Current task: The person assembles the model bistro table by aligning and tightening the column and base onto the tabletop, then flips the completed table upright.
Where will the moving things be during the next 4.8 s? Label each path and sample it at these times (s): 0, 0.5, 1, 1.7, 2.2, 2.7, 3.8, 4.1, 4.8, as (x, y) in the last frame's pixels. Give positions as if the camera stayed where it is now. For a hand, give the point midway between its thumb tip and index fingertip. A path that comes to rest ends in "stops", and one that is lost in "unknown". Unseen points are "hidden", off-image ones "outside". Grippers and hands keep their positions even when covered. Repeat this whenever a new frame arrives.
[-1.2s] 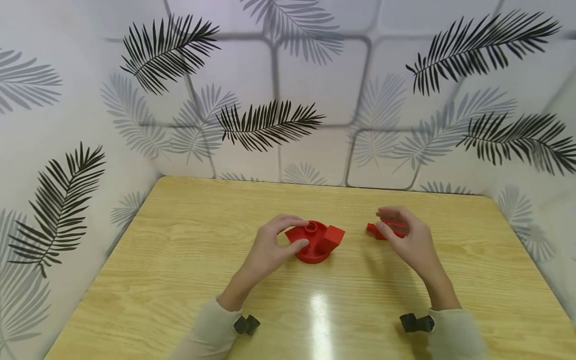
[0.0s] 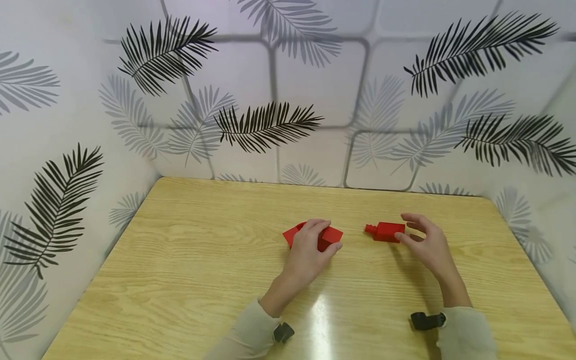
red square leg with threaded tip: (387, 232) (385, 233) (385, 228) (386, 221) (376, 223) (361, 227) (347, 230) (343, 234) (341, 234)
left hand: (334, 229) (332, 232) (327, 237) (319, 242) (316, 240) (308, 234) (302, 229) stops
right hand: (391, 221) (389, 228) (389, 227) (393, 212) (383, 214) (370, 221) (353, 223) (348, 225) (343, 228)

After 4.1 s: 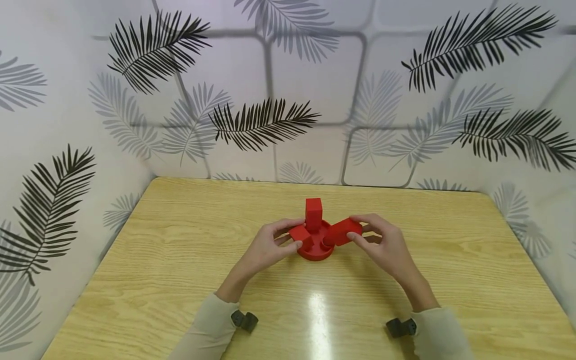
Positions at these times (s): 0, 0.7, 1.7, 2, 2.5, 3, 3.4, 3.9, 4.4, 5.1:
red square leg with threaded tip: (342, 233) (339, 233) (335, 239) (333, 239) (328, 239) (327, 239) (327, 238) (327, 235) (329, 233) (335, 236)
right hand: (346, 224) (341, 226) (335, 232) (336, 231) (324, 232) (327, 230) (328, 229) (324, 227) (326, 223) (333, 225)

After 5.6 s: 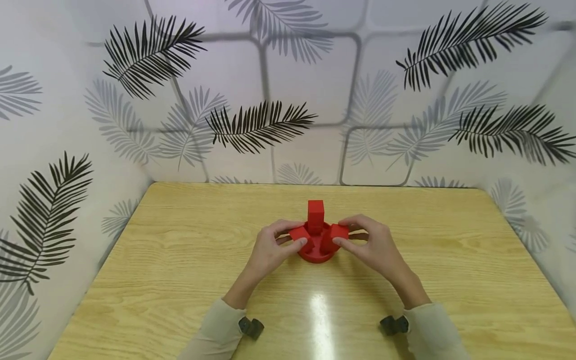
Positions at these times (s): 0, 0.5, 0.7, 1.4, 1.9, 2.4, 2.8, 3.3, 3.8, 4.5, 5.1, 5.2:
red round tabletop with attached legs: (317, 243) (316, 243) (316, 243) (315, 243) (316, 243) (316, 243) (317, 243) (317, 252) (315, 250) (313, 229) stops
red square leg with threaded tip: (336, 237) (335, 238) (335, 238) (335, 238) (336, 238) (335, 238) (335, 239) (335, 249) (332, 238) (331, 206) stops
left hand: (305, 228) (305, 228) (304, 228) (305, 228) (305, 228) (306, 226) (305, 234) (306, 243) (304, 243) (303, 231) (297, 220) (297, 221)
right hand: (334, 229) (333, 230) (332, 231) (335, 231) (336, 231) (333, 232) (329, 241) (323, 245) (324, 245) (330, 228) stops

